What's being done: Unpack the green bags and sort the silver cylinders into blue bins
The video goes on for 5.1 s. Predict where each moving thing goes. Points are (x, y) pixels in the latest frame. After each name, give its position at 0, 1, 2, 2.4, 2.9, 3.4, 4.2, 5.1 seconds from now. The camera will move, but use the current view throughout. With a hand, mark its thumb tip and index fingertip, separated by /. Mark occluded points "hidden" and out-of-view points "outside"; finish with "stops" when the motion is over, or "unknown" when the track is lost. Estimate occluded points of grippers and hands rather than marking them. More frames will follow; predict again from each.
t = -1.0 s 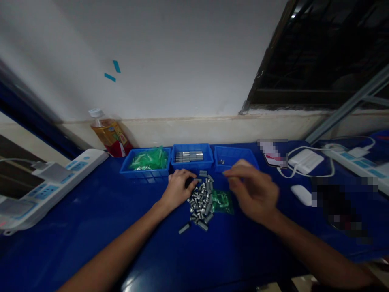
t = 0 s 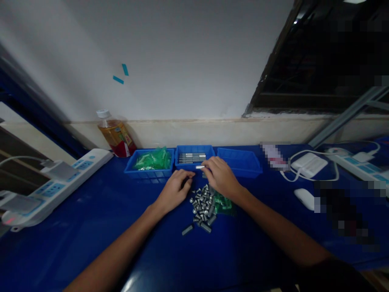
small silver cylinder: (199, 167) (188, 180) (226, 163) (223, 164) hidden hidden hidden hidden
small silver cylinder: hidden hidden hidden (194, 181) (197, 189) (219, 167) hidden hidden
left hand: (192, 180)/(196, 177) (188, 178)/(188, 185) (191, 199)/(194, 198) (192, 184)/(196, 184) (198, 189)/(199, 177) (194, 190)/(203, 187) (192, 184)/(192, 188) (197, 188)/(202, 187)
right hand: (203, 168)/(202, 167) (189, 187)/(186, 179) (228, 165)/(229, 165) (226, 166)/(224, 166) (201, 194)/(198, 194) (221, 169)/(221, 170) (216, 173)/(215, 169) (202, 188)/(199, 185)

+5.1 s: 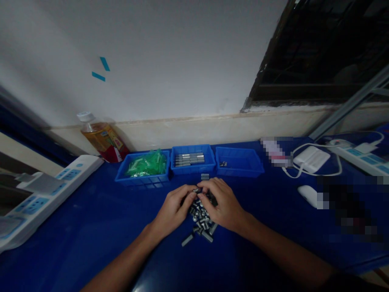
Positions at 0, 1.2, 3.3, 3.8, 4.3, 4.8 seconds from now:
small silver cylinder: (198, 190) (223, 165) hidden hidden hidden hidden
small silver cylinder: hidden (191, 206) hidden (205, 190) (200, 190) (223, 164)
left hand: (196, 194)/(201, 193) (187, 206)/(194, 210) unknown
right hand: (201, 194)/(198, 191) (225, 167)/(226, 168) (214, 183)/(212, 182) (207, 187)/(206, 187) (203, 195)/(199, 191) (225, 165)/(226, 165)

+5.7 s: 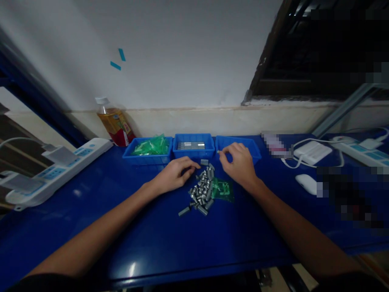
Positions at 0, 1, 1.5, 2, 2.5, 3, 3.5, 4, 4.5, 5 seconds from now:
small silver cylinder: hidden (195, 173) (224, 149) hidden hidden hidden hidden hidden hidden hidden
small silver cylinder: hidden hidden hidden (196, 173) (197, 174) (221, 151) hidden hidden hidden hidden
small silver cylinder: hidden hidden hidden hidden hidden hidden (196, 180) (193, 173) (221, 149) hidden
left hand: (195, 171)/(202, 170) (197, 172)/(190, 171) (195, 177)/(201, 176) (195, 174)/(196, 175) (196, 175)/(197, 178) (197, 184)/(197, 184) (196, 179)/(195, 181) (192, 173)/(191, 170) (191, 185)/(194, 186) (194, 176)/(193, 166)
right hand: (220, 153)/(221, 156) (197, 178)/(195, 177) (224, 148)/(227, 150) (204, 168)/(205, 162) (200, 175)/(200, 174) (222, 151)/(225, 152) (204, 170)/(201, 167) (197, 174)/(197, 174) (224, 149)/(226, 152) (197, 178)/(193, 175)

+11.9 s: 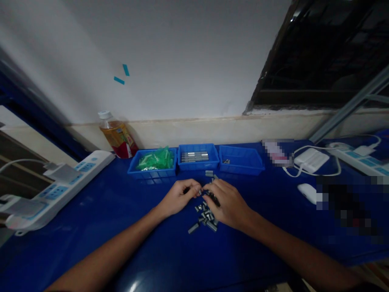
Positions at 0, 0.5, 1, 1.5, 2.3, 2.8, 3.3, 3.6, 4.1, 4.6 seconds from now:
small silver cylinder: (201, 191) (199, 190) (229, 152) hidden hidden hidden hidden hidden hidden hidden
small silver cylinder: hidden hidden hidden (202, 179) (225, 165) (224, 154) hidden hidden hidden hidden
small silver cylinder: hidden hidden hidden hidden hidden hidden (205, 177) (211, 182) (232, 154) (226, 153)
left hand: (201, 187)/(200, 196) (200, 185)/(197, 192) (203, 212)/(205, 212) (203, 182)/(201, 180) (207, 191)/(208, 187) (203, 202)/(204, 200) (205, 177)/(201, 173) (212, 183)/(207, 177) (206, 200)/(208, 200) (201, 197)/(203, 195)
right hand: (206, 195)/(203, 192) (200, 193)/(201, 194) (231, 153)/(232, 155) (223, 162)/(221, 163) (227, 167)/(226, 166) (222, 153)/(227, 155) (214, 186)/(212, 180) (214, 187)/(211, 184) (235, 155)/(234, 156) (227, 152)/(229, 154)

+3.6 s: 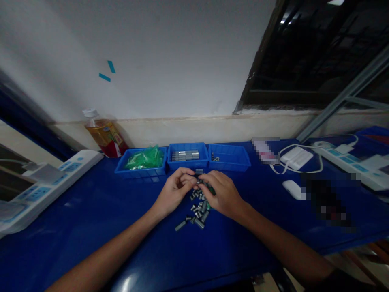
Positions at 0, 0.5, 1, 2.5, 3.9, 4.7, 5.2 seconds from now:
small silver cylinder: (198, 181) (221, 153) (216, 152) hidden hidden hidden hidden
small silver cylinder: hidden hidden (190, 192) (195, 188) (214, 153) hidden hidden
left hand: (198, 181)/(194, 176) (194, 199)/(196, 198) (189, 196)/(192, 193) (193, 190)/(193, 195) (185, 193)/(190, 190) (192, 183)/(190, 181) (193, 186)/(193, 185)
right hand: (201, 185)/(198, 182) (224, 153)/(224, 155) (217, 151)/(219, 153) (200, 188)/(200, 190) (216, 153)/(216, 155) (195, 189)/(192, 189) (198, 185)/(195, 183)

